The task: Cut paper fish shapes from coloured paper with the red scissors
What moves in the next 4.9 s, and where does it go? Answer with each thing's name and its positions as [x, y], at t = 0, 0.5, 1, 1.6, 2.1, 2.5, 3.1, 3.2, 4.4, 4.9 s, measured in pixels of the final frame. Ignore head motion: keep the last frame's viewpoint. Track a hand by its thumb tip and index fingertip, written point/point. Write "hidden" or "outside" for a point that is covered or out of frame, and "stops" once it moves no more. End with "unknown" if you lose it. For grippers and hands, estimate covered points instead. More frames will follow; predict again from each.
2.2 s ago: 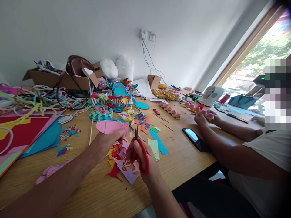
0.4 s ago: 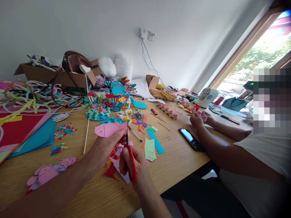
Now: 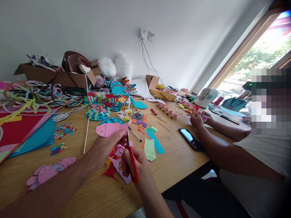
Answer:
red-handled scissors: [130, 154] [132, 155] [132, 156] [133, 158] [133, 158] [133, 158] [134, 158] [135, 158] [134, 158] [136, 159]
pink paper fish: [111, 130] [112, 129] [113, 128] [114, 129] [116, 127] [116, 129] [115, 128] [118, 132] [116, 146] [123, 154]
left hand: [127, 129]/[127, 134] [126, 131]/[126, 136] [127, 132]/[126, 137] [127, 135]/[127, 141] [125, 134]/[124, 140] [126, 134]/[125, 142] [125, 130]/[126, 130] [119, 123]/[122, 124] [129, 136]/[126, 138] [132, 139]/[128, 143]
right hand: [123, 147]/[122, 161] [124, 148]/[124, 162] [125, 150]/[126, 163] [124, 151]/[127, 166] [124, 152]/[127, 167] [124, 152]/[128, 167] [125, 153]/[130, 165] [125, 154]/[132, 164] [127, 156]/[129, 168] [128, 155]/[129, 169]

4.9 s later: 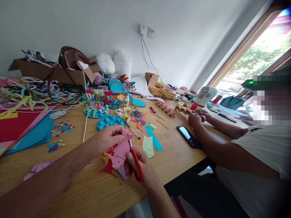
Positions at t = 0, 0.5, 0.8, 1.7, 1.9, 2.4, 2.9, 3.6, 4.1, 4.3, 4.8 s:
red-handled scissors: [134, 156] [134, 156] [134, 157] [133, 159] [133, 160] [133, 162] [133, 163] [132, 162] [131, 164] stops
pink paper fish: [121, 151] [120, 151] [119, 151] [117, 155] [116, 156] [113, 158] [113, 159] [111, 160] [108, 161] stops
left hand: [130, 136]/[126, 140] [130, 135]/[126, 140] [131, 136]/[127, 140] [129, 140]/[123, 145] [130, 142]/[125, 146] [129, 145]/[124, 149] [128, 145]/[126, 148] [125, 147]/[123, 151] [123, 151]/[119, 154] [123, 152]/[122, 154] [121, 153]/[118, 156]
right hand: [126, 151]/[127, 165] [126, 152]/[126, 165] [127, 152]/[127, 166] [125, 154]/[127, 167] [124, 156]/[127, 168] [123, 156]/[127, 170] [123, 158]/[126, 170] [121, 159]/[128, 170] [120, 162]/[126, 172] [121, 161]/[126, 173] [120, 164]/[128, 174]

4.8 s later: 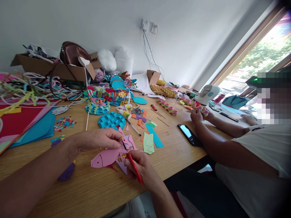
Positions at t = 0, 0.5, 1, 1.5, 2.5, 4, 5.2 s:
red-handled scissors: [132, 161] [144, 141] [130, 136] [149, 125] [137, 136] [129, 148] [130, 149]
pink paper fish: [108, 157] [108, 145] [107, 152] [130, 116] [120, 113] [120, 114] [122, 115]
left hand: [122, 149]/[119, 151] [124, 139]/[117, 141] [122, 150]/[116, 146] [110, 103]/[117, 112] [124, 124]/[123, 126] stops
right hand: [121, 159]/[129, 169] [133, 146]/[137, 145] [117, 146]/[125, 141] [137, 125]/[142, 126] [127, 131]/[128, 138] [121, 140]/[123, 155] [122, 145]/[126, 155]

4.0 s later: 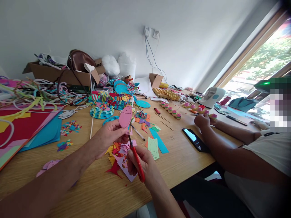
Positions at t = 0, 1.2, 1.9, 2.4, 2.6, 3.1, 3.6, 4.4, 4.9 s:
pink paper fish: [126, 119] [127, 121] [128, 121] [129, 123] [129, 123] [130, 124] [131, 125] [129, 128] [127, 130]
left hand: [131, 129]/[129, 131] [129, 130]/[128, 133] [130, 132]/[129, 135] [131, 132]/[129, 136] [131, 133]/[130, 137] [131, 132]/[128, 136] [133, 133]/[130, 137] [134, 133]/[130, 132] [133, 134]/[128, 138]
right hand: [126, 147]/[129, 161] [127, 151]/[131, 161] [127, 149]/[131, 160] [127, 149]/[131, 160] [127, 149]/[131, 159] [128, 151]/[132, 163] [129, 152]/[133, 164] [128, 150]/[126, 164] [133, 148]/[124, 160]

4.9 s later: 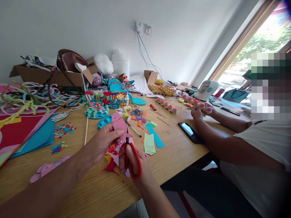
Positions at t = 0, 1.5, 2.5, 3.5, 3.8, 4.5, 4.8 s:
pink paper fish: [120, 127] [120, 129] [121, 131] [121, 134] [121, 133] [121, 136] [122, 136]
left hand: [126, 131]/[121, 135] [127, 133]/[121, 137] [129, 137]/[123, 142] [128, 136]/[123, 140] [128, 134]/[123, 139] [129, 136]/[122, 141] [129, 137]/[123, 140]
right hand: [126, 144]/[119, 157] [125, 145]/[122, 158] [126, 146]/[125, 160] [125, 145]/[125, 159] [124, 146]/[125, 161] stops

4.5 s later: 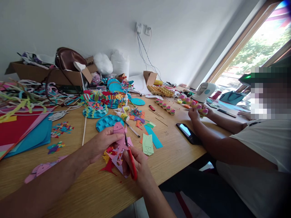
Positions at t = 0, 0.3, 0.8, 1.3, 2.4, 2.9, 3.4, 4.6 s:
pink paper fish: [120, 136] [120, 137] [120, 138] [120, 138] [120, 141] [120, 142] [120, 142] [121, 146]

